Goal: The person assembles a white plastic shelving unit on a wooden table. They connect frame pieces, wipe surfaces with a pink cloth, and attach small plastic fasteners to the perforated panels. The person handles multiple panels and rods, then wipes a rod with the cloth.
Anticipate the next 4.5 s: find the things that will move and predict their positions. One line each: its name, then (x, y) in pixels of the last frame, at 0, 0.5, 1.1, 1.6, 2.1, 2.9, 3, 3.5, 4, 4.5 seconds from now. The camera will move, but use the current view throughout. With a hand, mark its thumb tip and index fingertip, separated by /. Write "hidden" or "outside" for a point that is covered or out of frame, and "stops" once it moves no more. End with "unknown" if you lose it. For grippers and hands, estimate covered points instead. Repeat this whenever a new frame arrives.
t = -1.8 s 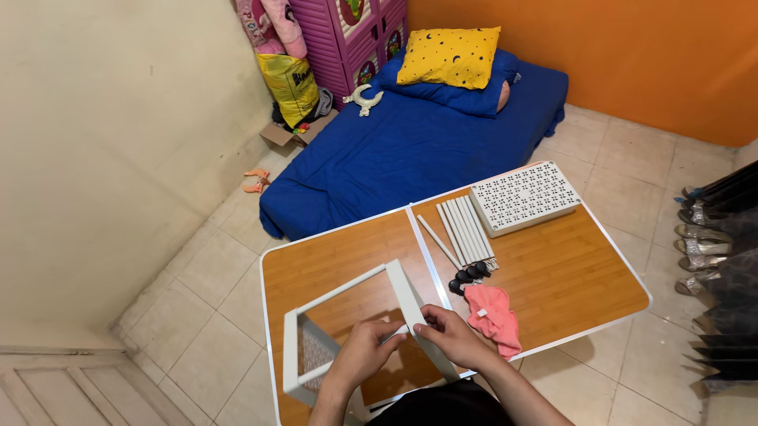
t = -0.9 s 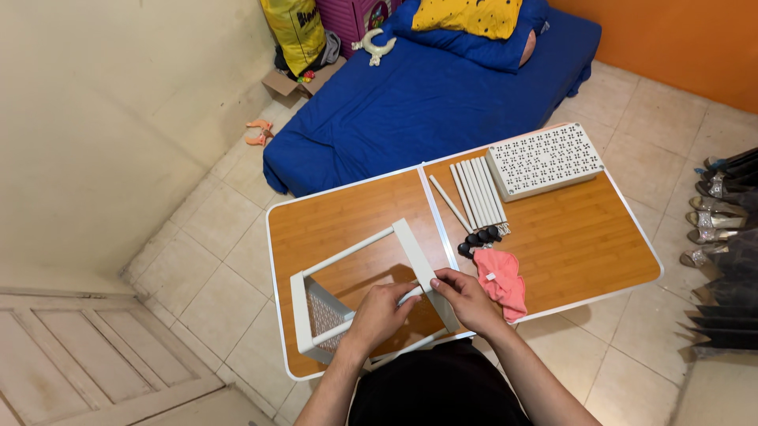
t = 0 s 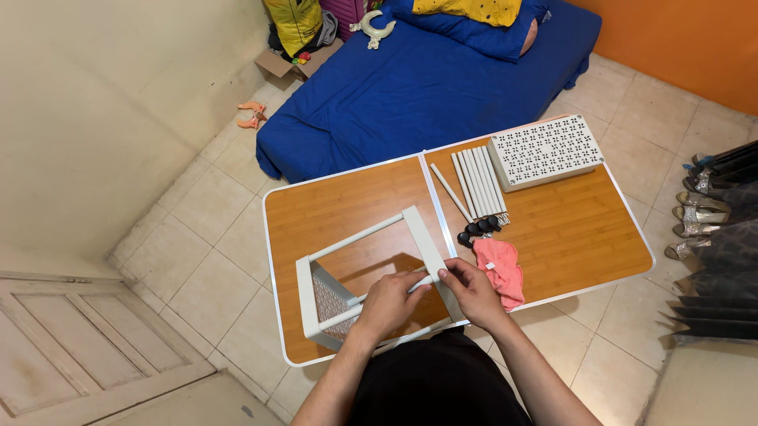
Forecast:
white plastic shelf frame: (375, 282) (374, 283) (375, 304) (379, 308) (381, 310) (380, 304) (381, 306) (379, 305) (380, 301) (381, 308)
left hand: (428, 288)/(428, 276) (430, 290)/(432, 280) (430, 305)/(437, 293) (396, 260)/(390, 246) (401, 258)/(399, 252) (406, 255)/(407, 248) (406, 255)/(406, 249) (405, 254)/(407, 249) (411, 252)/(410, 244) (400, 269)/(411, 242)
right hand: (441, 271)/(434, 270) (443, 272)/(435, 272) (445, 280)/(446, 277) (431, 263)/(433, 259) (422, 242)/(421, 251) (421, 242)/(426, 250) (421, 241)/(427, 251) (415, 248)/(425, 248) (412, 255)/(428, 250) (405, 267)/(433, 247)

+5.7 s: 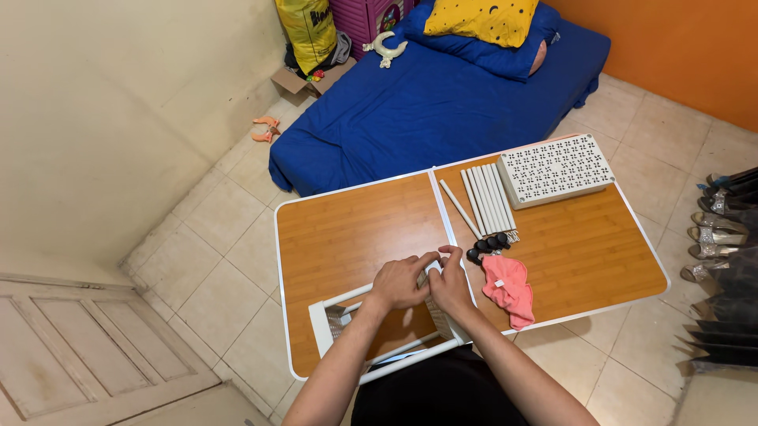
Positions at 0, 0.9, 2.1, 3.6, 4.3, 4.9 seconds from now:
left hand: (429, 283)/(438, 257) (417, 272)/(413, 266) (419, 269)/(416, 267) (433, 288)/(423, 269) (416, 271)/(413, 270) (417, 272)/(414, 267)
right hand: (437, 269)/(445, 251) (431, 262)/(436, 262) (428, 263)/(439, 259) (435, 261)/(440, 261) (424, 265)/(434, 262) (425, 265)/(433, 263)

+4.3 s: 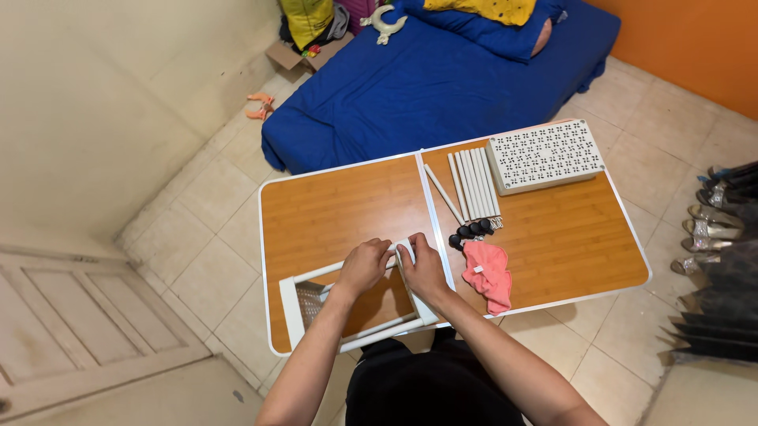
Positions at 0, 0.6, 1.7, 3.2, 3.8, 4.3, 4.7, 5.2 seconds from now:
white plastic shelf frame: (356, 297) (356, 295) (366, 300) (349, 280) (347, 277) (347, 282) (355, 294) (364, 295)
left hand: (392, 251)/(389, 251) (392, 253)/(390, 248) (409, 277)/(404, 262) (405, 313)/(404, 306) (403, 304)/(402, 297) (400, 312)/(399, 304) (401, 321)/(399, 313) (409, 323)/(410, 306)
right hand: (399, 245)/(410, 243) (400, 245)/(409, 244) (409, 245)/(418, 236) (423, 305)/(419, 294) (420, 295)/(418, 285) (416, 304)/(418, 296) (422, 309)/(428, 297) (429, 318)/(431, 308)

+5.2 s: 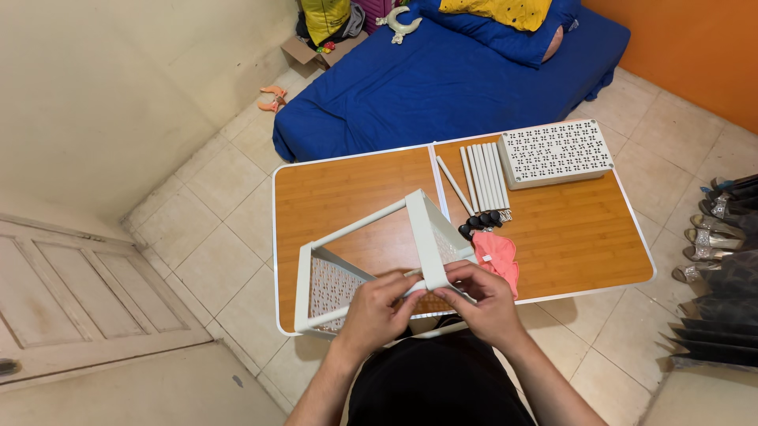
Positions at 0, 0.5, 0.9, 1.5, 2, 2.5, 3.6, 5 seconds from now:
white plastic shelf frame: (379, 266) (387, 265) (396, 268) (384, 271) (376, 280) (387, 259) (396, 245) (405, 237)
pink cloth: (497, 258) (497, 258) (497, 258) (497, 258) (497, 258) (497, 258) (493, 250) (472, 244)
left hand: (424, 293)/(425, 276) (430, 303)/(434, 289) (440, 317)/(444, 300) (424, 315)/(431, 300) (413, 301)/(418, 280) (398, 285)/(397, 260) (361, 274)/(357, 269) (352, 232)/(368, 221)
right hand: (441, 292)/(443, 283) (451, 298)/(460, 293) (456, 317)/(475, 313) (433, 312)/(460, 313) (419, 296)/(434, 284) (460, 242)/(465, 240) (477, 260)/(484, 252) (467, 252)/(461, 223)

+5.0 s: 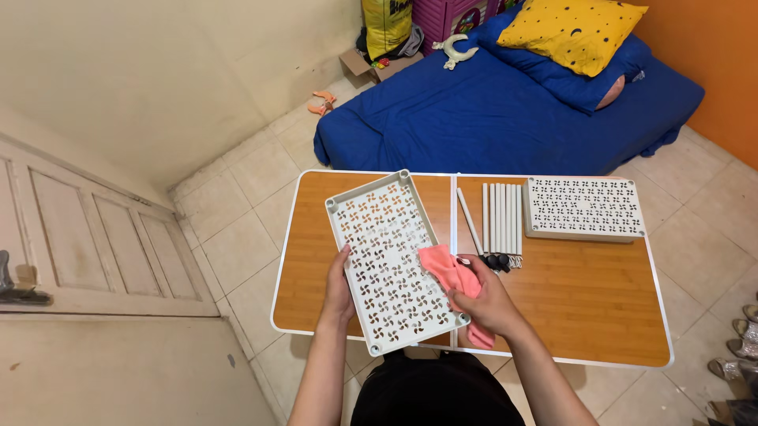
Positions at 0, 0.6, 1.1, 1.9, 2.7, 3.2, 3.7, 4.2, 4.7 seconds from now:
white plastic shelf frame: (394, 263) (418, 287) (396, 283) (380, 296) (393, 292) (363, 281) (320, 257) (332, 227) (335, 216)
pink cloth: (455, 284) (423, 236) (359, 343) (355, 301) (235, 320) (379, 275) (344, 306) (296, 314) (329, 322)
left hand: (344, 248)/(365, 240) (367, 253)/(386, 239) (338, 254)/(363, 243) (346, 274)/(363, 258) (361, 304)/(370, 273) (329, 299)/(338, 272) (259, 264)/(291, 239) (275, 256)/(300, 236) (284, 255)/(305, 233)
right hand: (451, 291)/(453, 260) (431, 240)/(435, 208) (368, 358)/(357, 351) (398, 304)/(404, 281) (368, 272)/(370, 243) (448, 241)/(442, 224) (393, 301)/(407, 268) (386, 310)/(387, 280) (378, 325)/(390, 292)

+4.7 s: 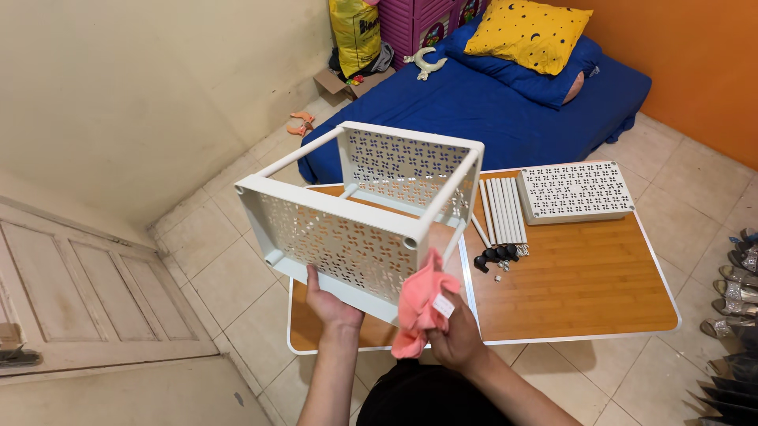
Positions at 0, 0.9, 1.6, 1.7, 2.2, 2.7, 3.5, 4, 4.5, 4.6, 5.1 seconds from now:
white plastic shelf frame: (361, 219) (351, 246) (423, 279) (429, 281) (434, 289) (406, 265) (418, 277) (408, 264) (452, 290) (453, 289) (428, 274)
pink cloth: (424, 302) (428, 250) (421, 217) (415, 227) (401, 250) (405, 309) (406, 301) (440, 277) (436, 284) (439, 289) (482, 286)
left hand: (311, 266)/(327, 242) (310, 272)/(326, 245) (367, 273)/(393, 262) (372, 272)/(399, 262) (382, 276)/(402, 254) (341, 264)/(370, 249) (351, 268)/(380, 254) (352, 269)/(377, 255) (422, 283)/(435, 266) (434, 292)/(434, 261) (435, 324)/(425, 260)
right hand: (423, 320)/(431, 284) (440, 274)/(428, 248) (419, 247)/(411, 209) (406, 259)/(401, 227) (404, 257)/(397, 231) (397, 335)/(381, 315) (387, 319)/(370, 287) (441, 292)/(444, 251) (427, 273)/(436, 236) (416, 288)/(438, 246) (472, 261)/(486, 236)

